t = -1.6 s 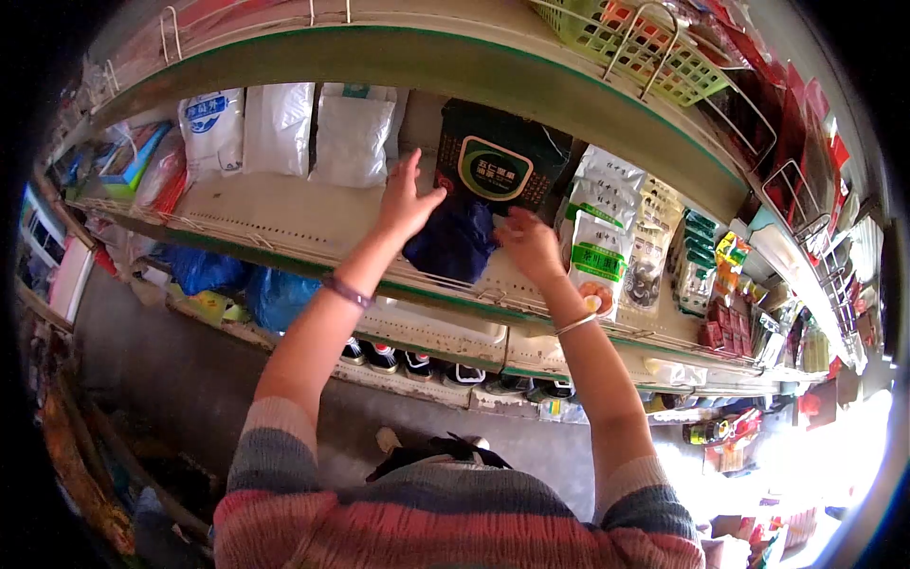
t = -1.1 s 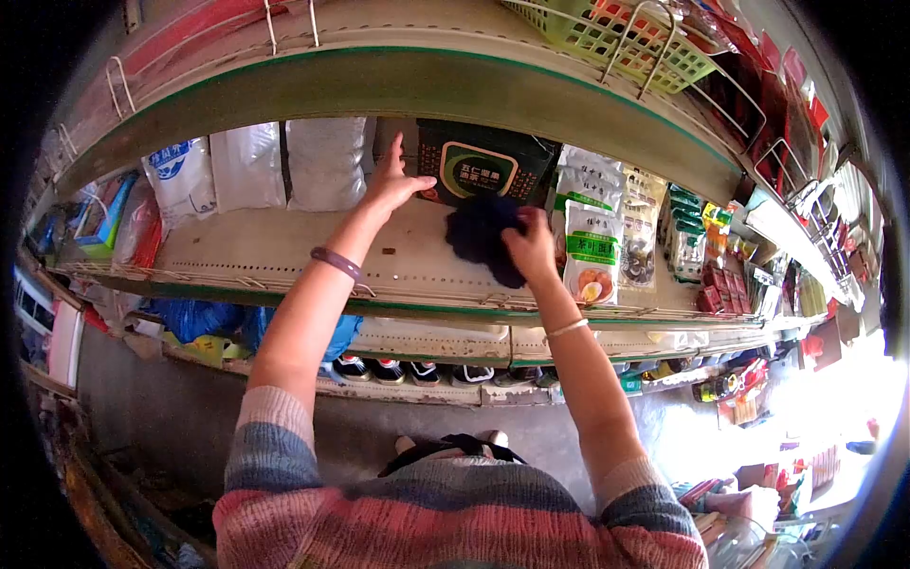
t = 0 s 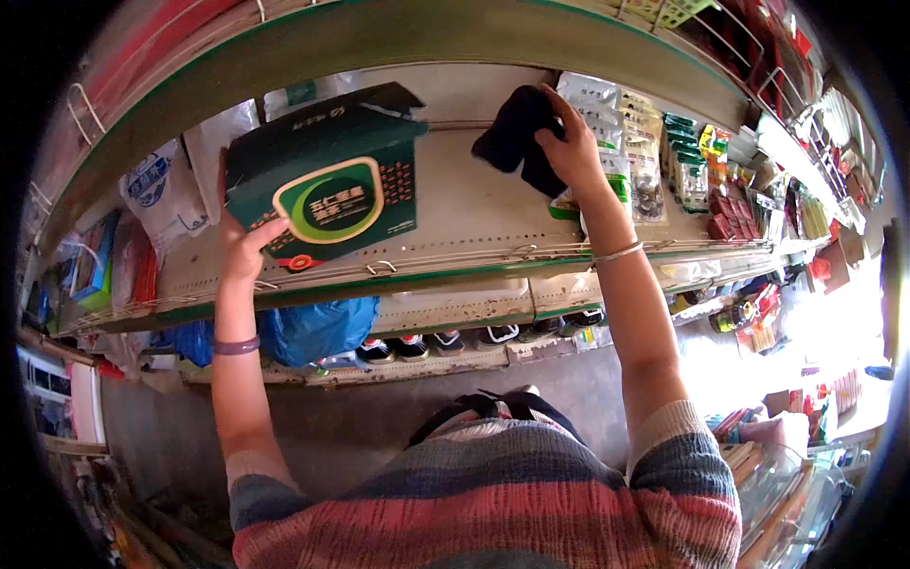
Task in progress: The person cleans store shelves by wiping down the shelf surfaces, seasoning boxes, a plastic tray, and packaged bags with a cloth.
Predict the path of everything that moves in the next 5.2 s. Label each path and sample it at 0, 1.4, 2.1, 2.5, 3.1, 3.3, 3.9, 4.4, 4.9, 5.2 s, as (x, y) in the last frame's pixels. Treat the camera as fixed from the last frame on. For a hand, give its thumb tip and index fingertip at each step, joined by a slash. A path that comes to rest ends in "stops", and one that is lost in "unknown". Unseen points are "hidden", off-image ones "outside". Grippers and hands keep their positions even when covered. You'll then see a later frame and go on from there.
dark green cardboard box: (324, 182) (271, 197) (276, 186) (432, 142) (474, 137) (468, 134) (473, 126) (459, 132) stops
navy blue cloth: (520, 137) (493, 144) (517, 230) (549, 222) (533, 273) (525, 261) (414, 196) (411, 184) (434, 175) (491, 311)
left hand: (281, 217)/(260, 177) (227, 243)/(221, 225) (226, 229)/(218, 208) (373, 138)/(357, 113) (420, 126)/(407, 113) (422, 138)/(393, 124) (427, 169)/(384, 137) (428, 159)/(386, 124) (451, 145)/(425, 123) (495, 292)/(476, 270)
right hand: (530, 142)/(535, 99) (488, 161)/(481, 138) (530, 216)/(506, 211) (580, 202)/(553, 183) (578, 271)/(553, 240) (574, 256)/(551, 226) (526, 145)/(543, 117) (495, 147)/(515, 115) (519, 203)/(532, 146) (508, 317)/(500, 276)

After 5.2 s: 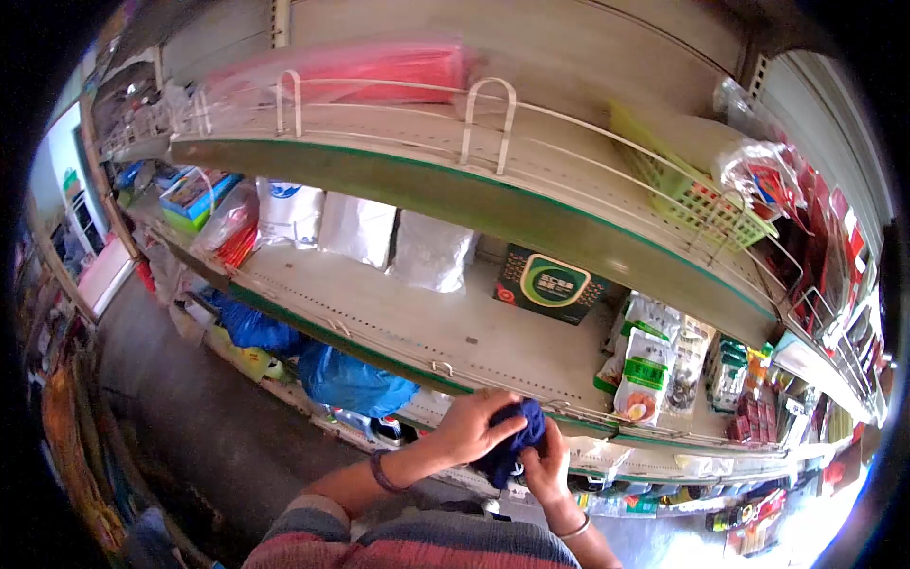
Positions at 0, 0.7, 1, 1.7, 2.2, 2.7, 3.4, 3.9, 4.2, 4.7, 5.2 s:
navy blue cloth: (512, 440) (479, 497) (471, 498) (504, 547) (541, 487) (562, 363) stops
white plastic tray: (492, 415) (492, 415) (492, 415) (492, 415) (492, 415) (492, 415) (491, 415) (411, 459) (307, 527) (232, 499) (270, 348)
left hand: (525, 424)/(518, 402) (446, 487)/(440, 470) (455, 480)/(447, 483) (503, 537)/(510, 521) (493, 493)/(509, 489) (462, 419)/(464, 422) (468, 410)/(463, 414) (398, 495)/(385, 489) (323, 565)/(312, 561) (255, 546)/(247, 532) (233, 328)/(249, 333)
right hand: (524, 447)/(532, 415) (505, 482)/(502, 468) (482, 525)/(494, 498) (544, 549)/(536, 539) (546, 499)/(557, 477) (505, 465)/(503, 451) (535, 445)/(529, 446) (490, 498)/(485, 495) (417, 530)/(407, 520) (344, 501)/(346, 496) (352, 343)/(364, 367)

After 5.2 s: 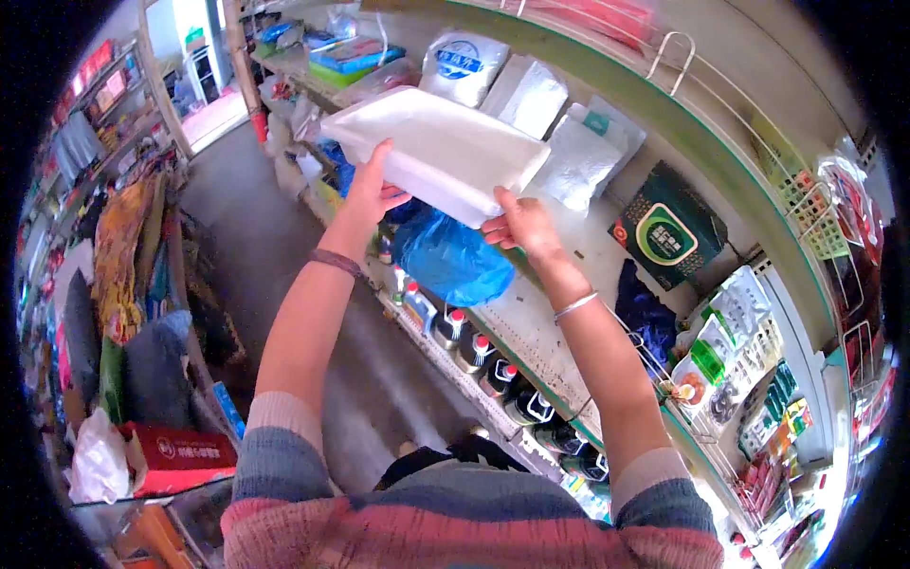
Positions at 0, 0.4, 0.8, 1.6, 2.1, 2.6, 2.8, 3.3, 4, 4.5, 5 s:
navy blue cloth: (644, 316) (644, 316) (629, 301) (505, 406) (550, 276) (571, 293) (614, 338) (518, 307) (505, 317) (541, 404) (462, 389)
white plastic tray: (434, 151) (484, 149) (500, 178) stops
left hand: (388, 140)/(391, 158) (419, 116)/(416, 138) (422, 161)/(410, 160) (485, 391)/(492, 386) (448, 427)/(448, 422) (500, 338)/(499, 318) (498, 338)/(497, 319) (499, 339)/(500, 319) (492, 331)/(493, 310) (490, 349)/(491, 330) (448, 383)/(467, 378)
right hand: (497, 187)/(491, 219) (516, 184)/(503, 207) (620, 289)/(631, 272) (523, 387)/(519, 376) (546, 281)/(555, 268) (568, 314)/(569, 300) (589, 340)/(602, 332) (508, 326)/(512, 313) (504, 345)/(501, 330) (536, 402)/(536, 392) (466, 394)/(464, 369)

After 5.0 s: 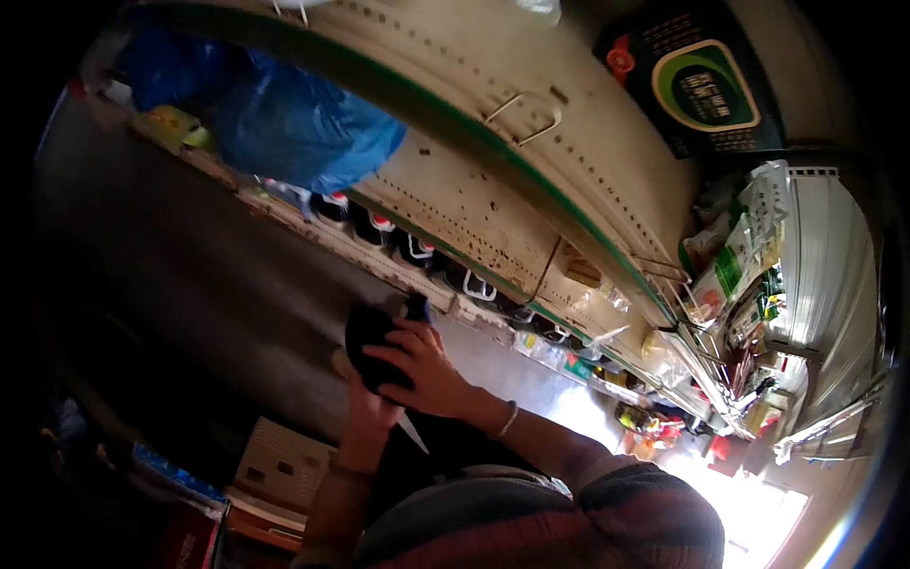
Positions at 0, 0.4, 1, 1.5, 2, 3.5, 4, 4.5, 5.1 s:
navy blue cloth: (381, 343) (401, 329) (619, 162) (630, 170) (630, 170) (630, 170) (630, 170) (669, 148) (222, 404)
white plastic tray: outside outside outside outside (136, 220) (482, 234) (465, 201) stops
left hand: (359, 356)/(385, 333) (386, 386)/(414, 361) unknown
right hand: (395, 378)/(377, 344) (421, 360)/(422, 309) (656, 199)/(665, 154) outside (335, 425)/(340, 351) (547, 248)/(551, 239) (680, 234)/(684, 194) (694, 170)/(703, 115) (193, 413)/(188, 398)

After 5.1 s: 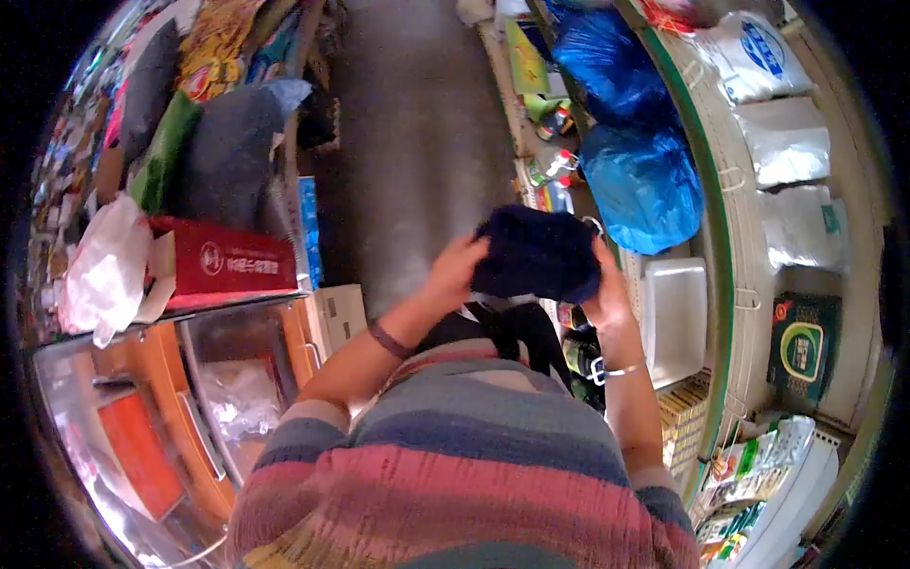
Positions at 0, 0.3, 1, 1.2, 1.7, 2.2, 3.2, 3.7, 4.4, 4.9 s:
navy blue cloth: (536, 255) (519, 221) (593, 155) (615, 186) (580, 210) (644, 229) (659, 221) (636, 244) (663, 251) (682, 225)
left hand: (494, 236)/(510, 237) (467, 165)/(492, 175) (612, 179)/(610, 168) (614, 196)/(621, 198) (654, 176)/(673, 183) (666, 171)/(680, 174) (658, 161)/(671, 165) (656, 163)/(665, 165) (651, 162)/(659, 167) (647, 158)/(657, 162)
right hand: (587, 245)/(563, 234) (576, 213)/(557, 203) (623, 158)/(599, 142) (653, 203)/(637, 173) (602, 219)/(599, 207) (648, 196)/(652, 212) (679, 181)/(688, 185) (647, 218)/(651, 229) (669, 235)/(658, 245) (700, 194)/(700, 199)

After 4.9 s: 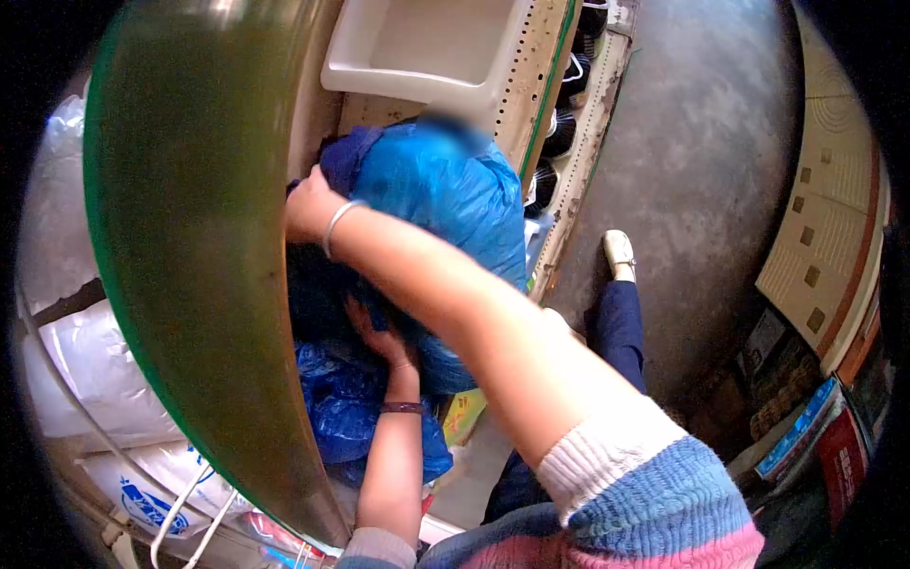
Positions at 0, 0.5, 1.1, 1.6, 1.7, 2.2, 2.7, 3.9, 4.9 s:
navy blue cloth: (344, 161) (501, 156) (545, 205) (476, 140) (515, 181) (417, 174) hidden (467, 225) (367, 409)
left hand: (378, 304)/(359, 289) (377, 303)/(356, 291) (374, 300)/(353, 289) (374, 300)/(351, 291) (374, 301)/(351, 291) (377, 301)/(358, 287) (381, 305)/(362, 287) (380, 296)/(358, 279) (360, 434)/(345, 408)
right hand: (290, 223)/(293, 209) (499, 206)/(503, 185) (536, 217)/(533, 211) (464, 155)/(459, 160) (511, 214)/(508, 209) (308, 214)/(306, 186) (305, 234)/(304, 213) (487, 280)/(484, 259) (381, 504)/(365, 476)

